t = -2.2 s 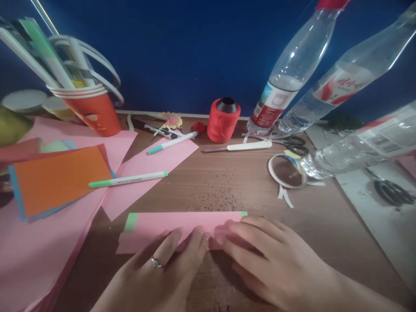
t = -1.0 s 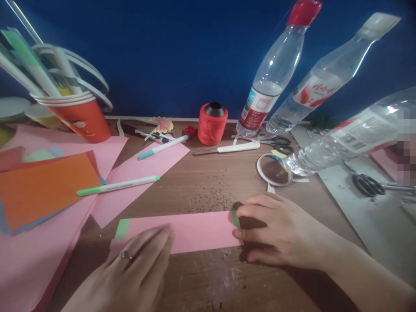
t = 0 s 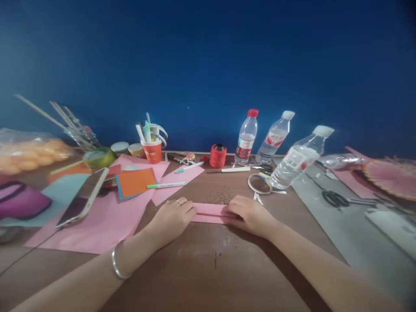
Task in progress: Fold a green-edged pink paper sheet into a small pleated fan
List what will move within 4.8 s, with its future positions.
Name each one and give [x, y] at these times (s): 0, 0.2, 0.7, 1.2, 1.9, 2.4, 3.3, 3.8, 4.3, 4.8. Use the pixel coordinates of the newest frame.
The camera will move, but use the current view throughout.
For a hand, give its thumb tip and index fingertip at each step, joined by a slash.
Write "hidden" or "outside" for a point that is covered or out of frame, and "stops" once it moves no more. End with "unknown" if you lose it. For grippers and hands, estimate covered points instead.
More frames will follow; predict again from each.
green-edged pink paper sheet: [210, 213] [208, 213] [210, 214] [210, 206] [211, 205] [216, 199] [215, 209] [212, 207] [212, 205] [209, 206]
left hand: [186, 211]/[189, 215] [186, 208]/[188, 211] [186, 207]/[189, 210] [184, 208]/[189, 205] [180, 211]/[186, 216] [190, 224]/[196, 228] [180, 285]/[208, 235] [196, 229]/[198, 230] [196, 233]/[211, 231] [172, 230]/[175, 243]
right hand: [224, 220]/[226, 216] [224, 213]/[226, 215] [225, 217]/[224, 210] [234, 212]/[231, 210] [247, 199]/[239, 195] [249, 191]/[241, 180] [227, 224]/[229, 190] [223, 236]/[219, 229] [224, 228]/[214, 227] [245, 223]/[243, 232]

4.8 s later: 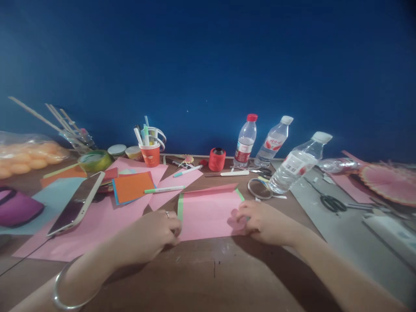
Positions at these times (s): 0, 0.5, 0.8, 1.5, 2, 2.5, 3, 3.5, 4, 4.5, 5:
green-edged pink paper sheet: [210, 213] [214, 214] [212, 212] [211, 209] [212, 210] [214, 256] [212, 251] [211, 256] [210, 252] [211, 254] [210, 179]
left hand: [172, 239]/[175, 253] [177, 248]/[181, 250] [197, 236]/[197, 237] [199, 237]/[198, 240] [201, 232]/[199, 236] [195, 217]/[195, 220] [188, 218]/[192, 223] [190, 229]/[204, 225] unknown
right hand: [246, 230]/[245, 239] [259, 242]/[250, 236] [233, 234]/[229, 230] [222, 234]/[221, 233] [228, 223]/[229, 228] [226, 219]/[224, 218] [227, 219]/[224, 221] [222, 227]/[216, 225] [238, 219]/[241, 225] [232, 218]/[230, 222] [245, 201]/[238, 200]

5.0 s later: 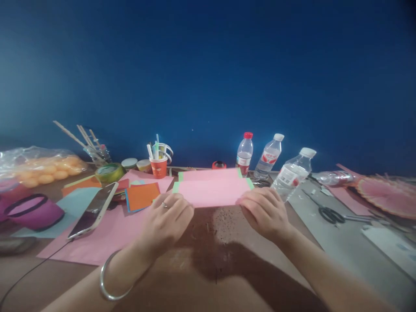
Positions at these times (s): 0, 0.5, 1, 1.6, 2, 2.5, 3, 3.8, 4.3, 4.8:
green-edged pink paper sheet: [213, 189] [212, 221] [211, 219] [211, 218] [209, 218] [211, 225] stops
left hand: [186, 213]/[186, 220] [197, 244]/[195, 250] [196, 237]/[197, 244] [197, 237]/[204, 238] [197, 227]/[206, 235] [193, 242]/[203, 245] [194, 242]/[203, 246] [196, 237]/[204, 244] unknown
right hand: [243, 209]/[237, 208] [235, 240]/[230, 243] [224, 241]/[226, 242] [219, 232]/[224, 237] [224, 230]/[227, 239] [230, 232]/[235, 243] [228, 231]/[230, 242] [225, 234]/[223, 239] [225, 238]/[223, 240] [225, 237]/[222, 244]

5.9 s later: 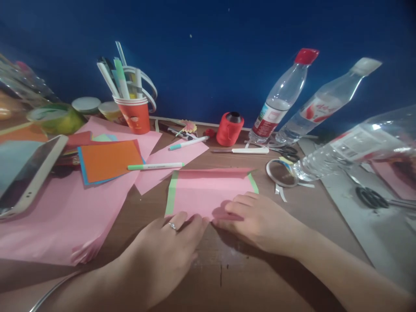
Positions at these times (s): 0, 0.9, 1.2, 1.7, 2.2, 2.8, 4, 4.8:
green-edged pink paper sheet: [211, 195] [211, 196] [210, 195] [211, 195] [209, 196] [200, 196] stops
left hand: [196, 245]/[207, 221] [168, 229]/[182, 229] [169, 226]/[185, 225] [168, 230]/[182, 229] [161, 244]/[177, 221] [167, 244]/[191, 220] [198, 247]/[211, 218] [219, 250]/[233, 221]
right hand: [231, 225]/[214, 222] [227, 231]/[211, 221] [227, 230]/[211, 221] [226, 229]/[211, 221] [237, 225]/[228, 221] [230, 225]/[223, 223] [233, 218]/[246, 216] [245, 218]/[252, 216]

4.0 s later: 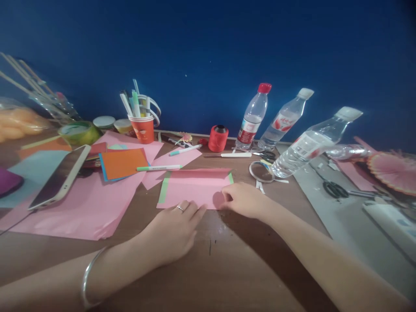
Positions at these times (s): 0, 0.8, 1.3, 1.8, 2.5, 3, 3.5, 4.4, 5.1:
green-edged pink paper sheet: [196, 189] [196, 188] [198, 189] [196, 190] [199, 192] [205, 200] stops
left hand: [193, 227]/[203, 207] [209, 230]/[221, 208] [208, 232]/[220, 208] [173, 222]/[181, 212] unknown
right hand: [222, 207]/[232, 205] [231, 207]/[236, 204] [237, 206]/[236, 205] [233, 211]/[235, 209] [228, 212]/[227, 210] [233, 212]/[234, 215] [223, 199]/[227, 200] [224, 195]/[224, 199] [226, 195]/[226, 200]

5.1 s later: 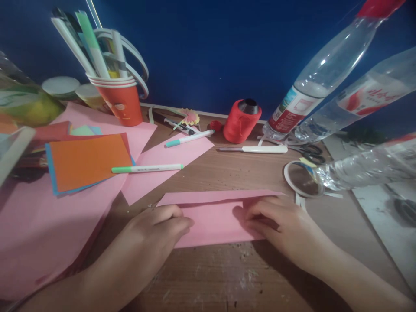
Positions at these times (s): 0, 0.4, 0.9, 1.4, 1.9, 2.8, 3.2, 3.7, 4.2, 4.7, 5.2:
left hand: [176, 228]/[187, 232] [165, 246]/[192, 236] [183, 287]/[193, 245] [186, 286]/[193, 244] [196, 286]/[192, 243] [197, 282]/[205, 243] [201, 287]/[206, 241] [201, 283]/[208, 240] [201, 282]/[206, 241] [200, 281]/[207, 240] [206, 307]/[211, 244]
right hand: [250, 217]/[250, 225] [257, 220]/[248, 230] [256, 236]/[247, 240] [249, 224]/[246, 227] [249, 224]/[246, 226] [253, 219]/[252, 223] [260, 224]/[261, 224] [258, 218]/[256, 222] [258, 220]/[259, 227] [259, 217]/[257, 224] [265, 214]/[272, 222]

